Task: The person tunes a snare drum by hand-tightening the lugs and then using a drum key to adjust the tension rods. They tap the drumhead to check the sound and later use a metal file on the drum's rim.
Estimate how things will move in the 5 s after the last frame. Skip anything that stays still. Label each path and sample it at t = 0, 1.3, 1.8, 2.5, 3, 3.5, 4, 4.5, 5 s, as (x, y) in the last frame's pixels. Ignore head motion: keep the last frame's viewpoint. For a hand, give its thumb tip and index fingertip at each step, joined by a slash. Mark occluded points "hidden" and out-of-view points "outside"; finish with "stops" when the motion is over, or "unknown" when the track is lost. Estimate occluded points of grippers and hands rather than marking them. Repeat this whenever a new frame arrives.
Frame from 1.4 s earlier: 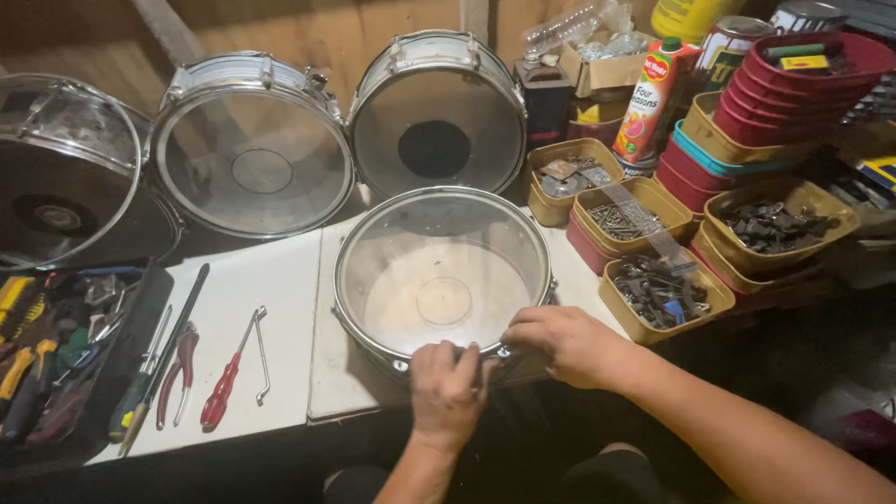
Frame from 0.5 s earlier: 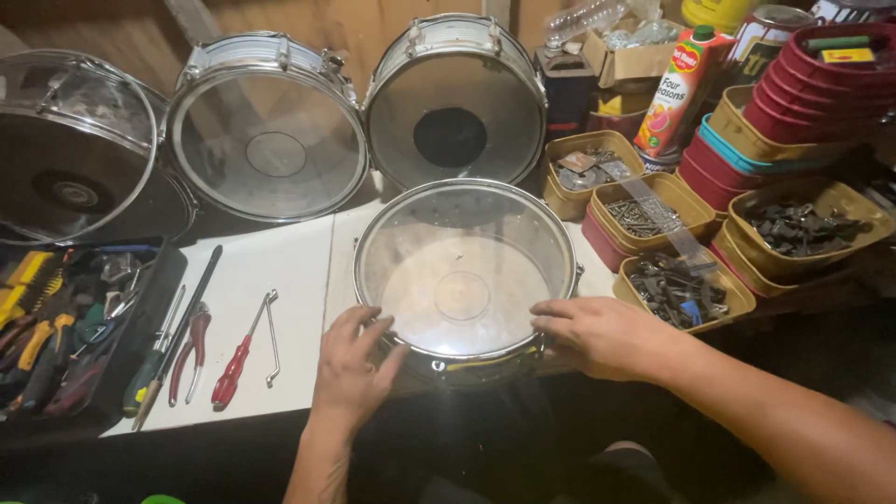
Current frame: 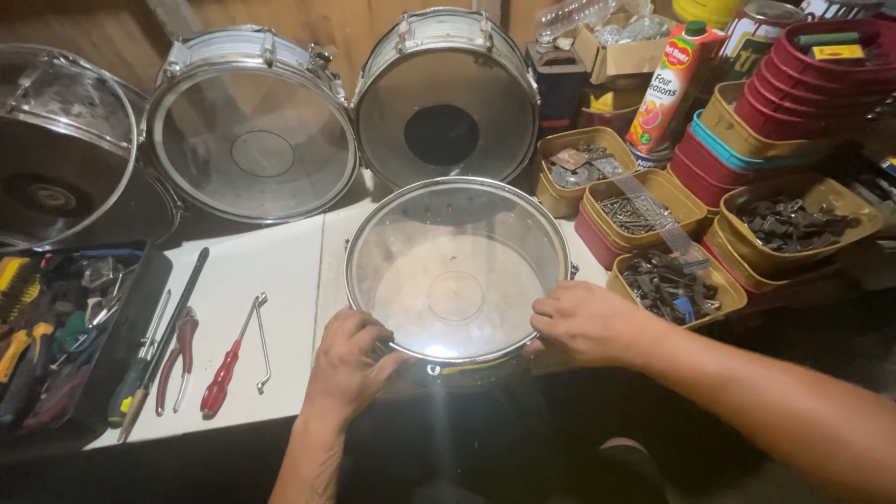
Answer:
small drum with clear head and chrome rim: (458, 274) (450, 282) (452, 281) (452, 281) (450, 276) (454, 281) (443, 289) stops
left hand: (411, 357)/(388, 339) (438, 380)/(416, 363) (440, 376)/(421, 360) (426, 383)/(402, 357) (460, 380)/(424, 363) (521, 364)/(476, 368) (473, 389)/(445, 382) (435, 384)/(407, 367) (434, 398)/(403, 365)
right hand: (524, 355)/(553, 335) (550, 295)/(537, 288) (546, 353)/(531, 340) (534, 359)/(562, 339) (550, 290)/(576, 328) (579, 253)/(584, 292) (561, 253)/(587, 272) (538, 350)/(524, 343) (524, 366)/(525, 337)

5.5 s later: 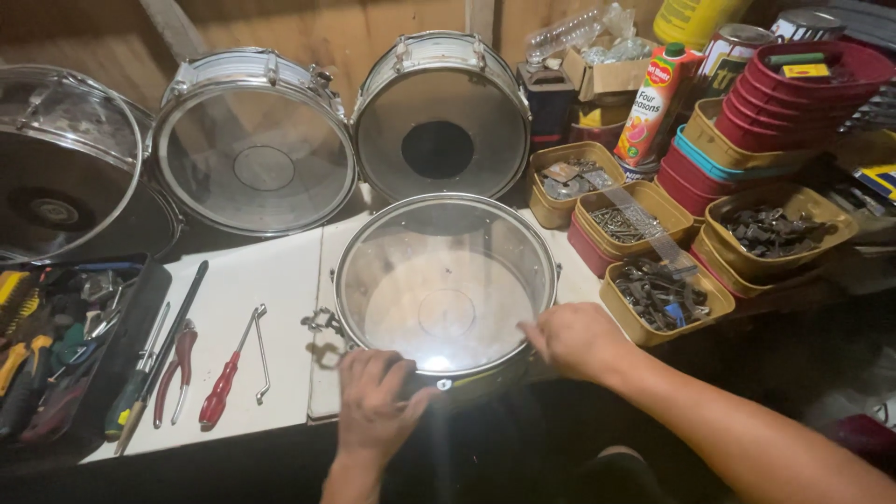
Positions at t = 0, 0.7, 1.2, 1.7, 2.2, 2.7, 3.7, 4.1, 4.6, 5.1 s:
small drum with clear head and chrome rim: (445, 288) (448, 287) (449, 285) (451, 279) stops
small metal drum key: hidden hidden (562, 297) (565, 304) (571, 277) (556, 267) hidden hidden (562, 244) (581, 316)
left hand: (441, 388)/(413, 365) (494, 383)/(465, 362) (479, 384)/(462, 361) (485, 369)/(456, 368) (563, 335)/(545, 314) (392, 351)/(391, 327) (425, 361)/(400, 340) (438, 364)/(407, 349) (433, 302)/(435, 287) (436, 270)/(449, 253)
right hand: (519, 327)/(555, 349) (559, 272)/(576, 314) (559, 285)/(568, 303) (569, 313)/(566, 300) (589, 286)/(572, 266) (603, 294)/(558, 280) (545, 261)/(575, 274) (566, 248)/(574, 279) (568, 242)/(569, 245) (594, 318)/(589, 307)

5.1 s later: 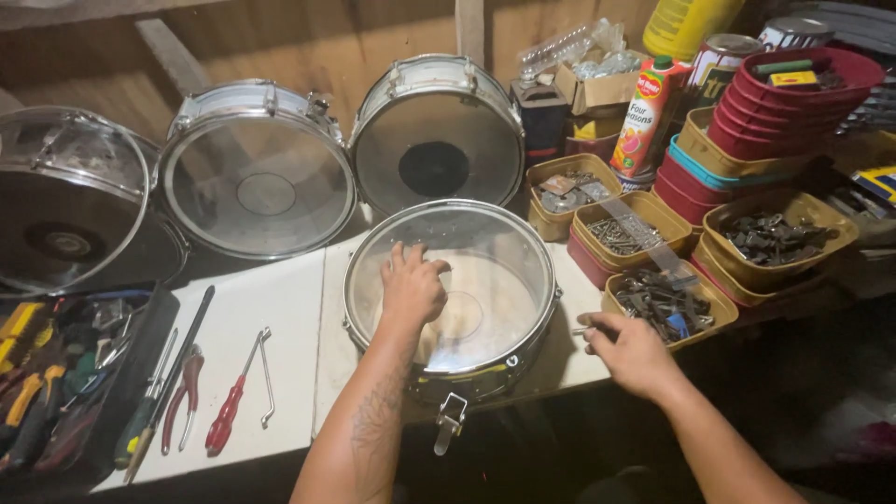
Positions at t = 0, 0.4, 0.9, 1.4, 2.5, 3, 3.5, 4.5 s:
small metal drum key: (580, 330) (516, 346) hidden hidden hidden hidden hidden hidden
left hand: (435, 289)/(447, 271) (409, 300)/(409, 277) (376, 369)/(380, 340) (378, 372)/(380, 340) (402, 366)/(387, 349) stops
right hand: (592, 333)/(587, 321) (547, 362)/(518, 344) (548, 360)/(510, 358) (536, 363)/(530, 367) (528, 348)/(536, 346) (503, 345)/(525, 364) (516, 341)/(526, 370) (521, 367)/(509, 355)

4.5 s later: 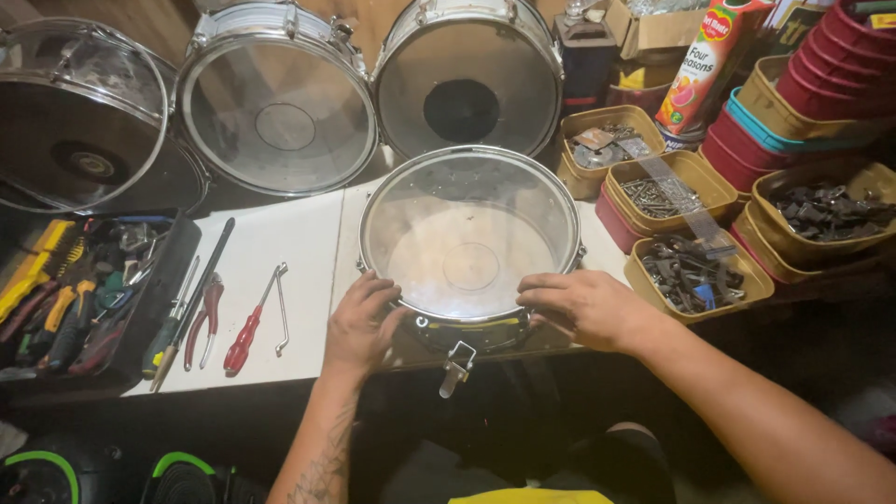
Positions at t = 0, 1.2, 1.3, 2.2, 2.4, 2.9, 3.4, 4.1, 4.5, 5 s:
small metal drum key: hidden (537, 301) (531, 304) (477, 333) (477, 329) hidden hidden hidden (484, 315) (504, 314)
left hand: (413, 312)/(399, 294) (429, 320)/(415, 309) (441, 321)/(422, 311) (466, 327)/(449, 322) (466, 326)/(449, 320) (462, 327)/(449, 317) (438, 327)/(418, 307) (437, 330)/(417, 300) (424, 330)/(409, 293) (487, 339)/(443, 327)
right hand: (533, 320)/(521, 306) (544, 303)/(533, 297) (543, 320)/(515, 309) (500, 329)/(484, 336) (495, 332)/(479, 341) (496, 334)/(468, 332) (494, 355)/(491, 319) (462, 329)/(508, 339) (476, 326)/(494, 325) (507, 321)/(500, 308)

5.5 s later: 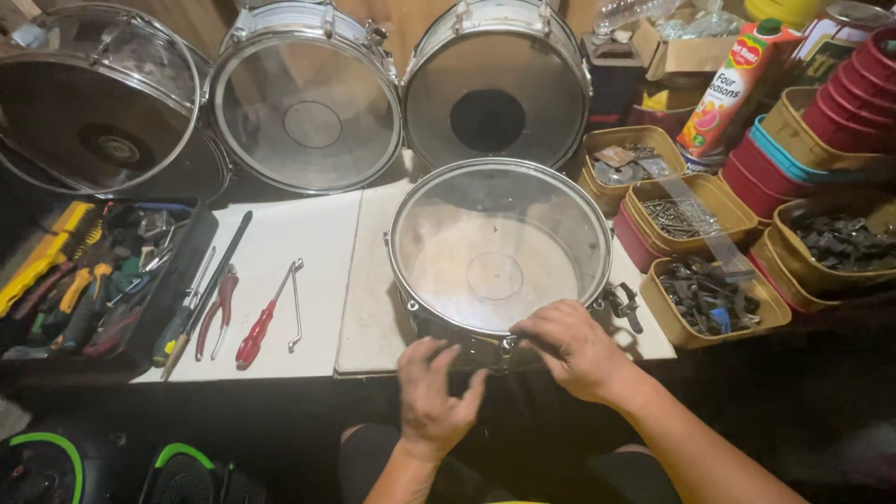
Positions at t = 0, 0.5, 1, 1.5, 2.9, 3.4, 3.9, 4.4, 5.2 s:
left hand: (483, 372)/(456, 350) (433, 388)/(420, 378) (439, 341)/(412, 307) (462, 344)/(430, 321) (534, 336)/(493, 337) (532, 338)/(493, 338) (534, 338)/(497, 336) (465, 335)/(457, 306) (468, 350)/(460, 306)
right hand: (528, 347)/(515, 332) (522, 346)/(503, 331) (513, 344)/(515, 325) (532, 356)/(547, 335) (606, 315)/(584, 275) (624, 297)/(587, 288) (589, 306)/(605, 298) (572, 303)/(570, 304) (515, 323)/(521, 326)

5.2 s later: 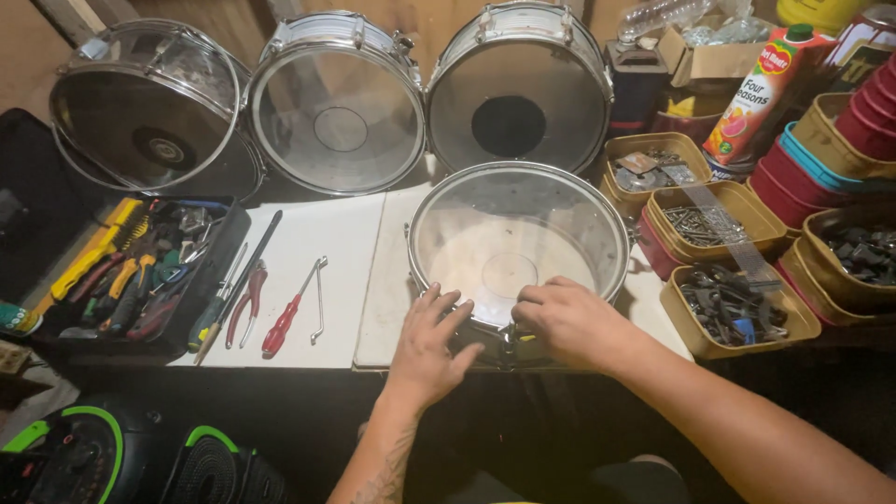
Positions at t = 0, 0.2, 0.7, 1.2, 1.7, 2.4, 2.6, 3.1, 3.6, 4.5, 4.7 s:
silver offset ring wrench: (319, 300) (319, 300) (319, 300) (310, 289) (363, 308) (525, 392) (528, 391) (599, 370) (669, 354) (669, 271) (663, 287)
left hand: (479, 349)/(472, 305) (480, 329)/(472, 311) (513, 335)/(501, 327) (345, 313)/(324, 301) (374, 350)/(363, 351) (504, 445)/(505, 423) (510, 442)/(507, 423) (511, 400)/(505, 358) (518, 345)/(483, 331) (587, 325)/(548, 328) (572, 342)/(551, 318)
right hand: (525, 324)/(531, 326) (540, 336)/(538, 333) (558, 344)/(566, 345) (561, 362)/(561, 328) (597, 336)/(594, 316) (587, 342)/(586, 308) (593, 340)/(600, 322) (600, 377)/(585, 366) (670, 378)/(662, 363) (677, 286)/(670, 270) (668, 311)/(665, 286)

